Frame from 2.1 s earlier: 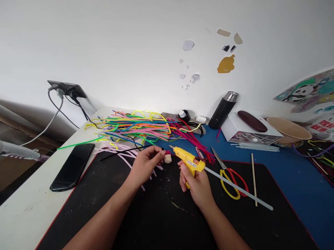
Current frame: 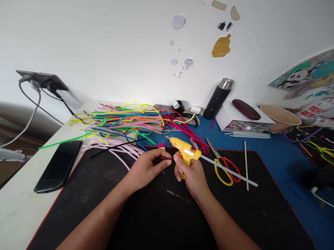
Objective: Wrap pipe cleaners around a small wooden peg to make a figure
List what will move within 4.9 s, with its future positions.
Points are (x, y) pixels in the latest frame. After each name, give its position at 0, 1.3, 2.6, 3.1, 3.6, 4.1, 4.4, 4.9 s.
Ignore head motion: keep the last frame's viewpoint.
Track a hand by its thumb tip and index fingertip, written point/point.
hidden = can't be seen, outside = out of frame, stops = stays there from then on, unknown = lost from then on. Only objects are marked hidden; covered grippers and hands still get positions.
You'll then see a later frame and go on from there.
yellow hot glue gun: (185, 150) (184, 152) (182, 152) (185, 151) (182, 155) (181, 158) stops
small black pipe cleaner piece: (173, 157) (171, 157) (171, 157) (171, 157) (156, 142) stops
left hand: (172, 161)/(172, 161) (171, 157)/(168, 162) (172, 159)/(169, 164) (172, 159)/(168, 164) (158, 143)/(156, 149) stops
right hand: (174, 154)/(175, 158) (172, 156)/(175, 158) (172, 157)/(172, 158) (174, 155)/(174, 158) (174, 159)/(171, 162) (172, 161)/(173, 175) (172, 161)/(175, 176) (174, 160)/(173, 172)

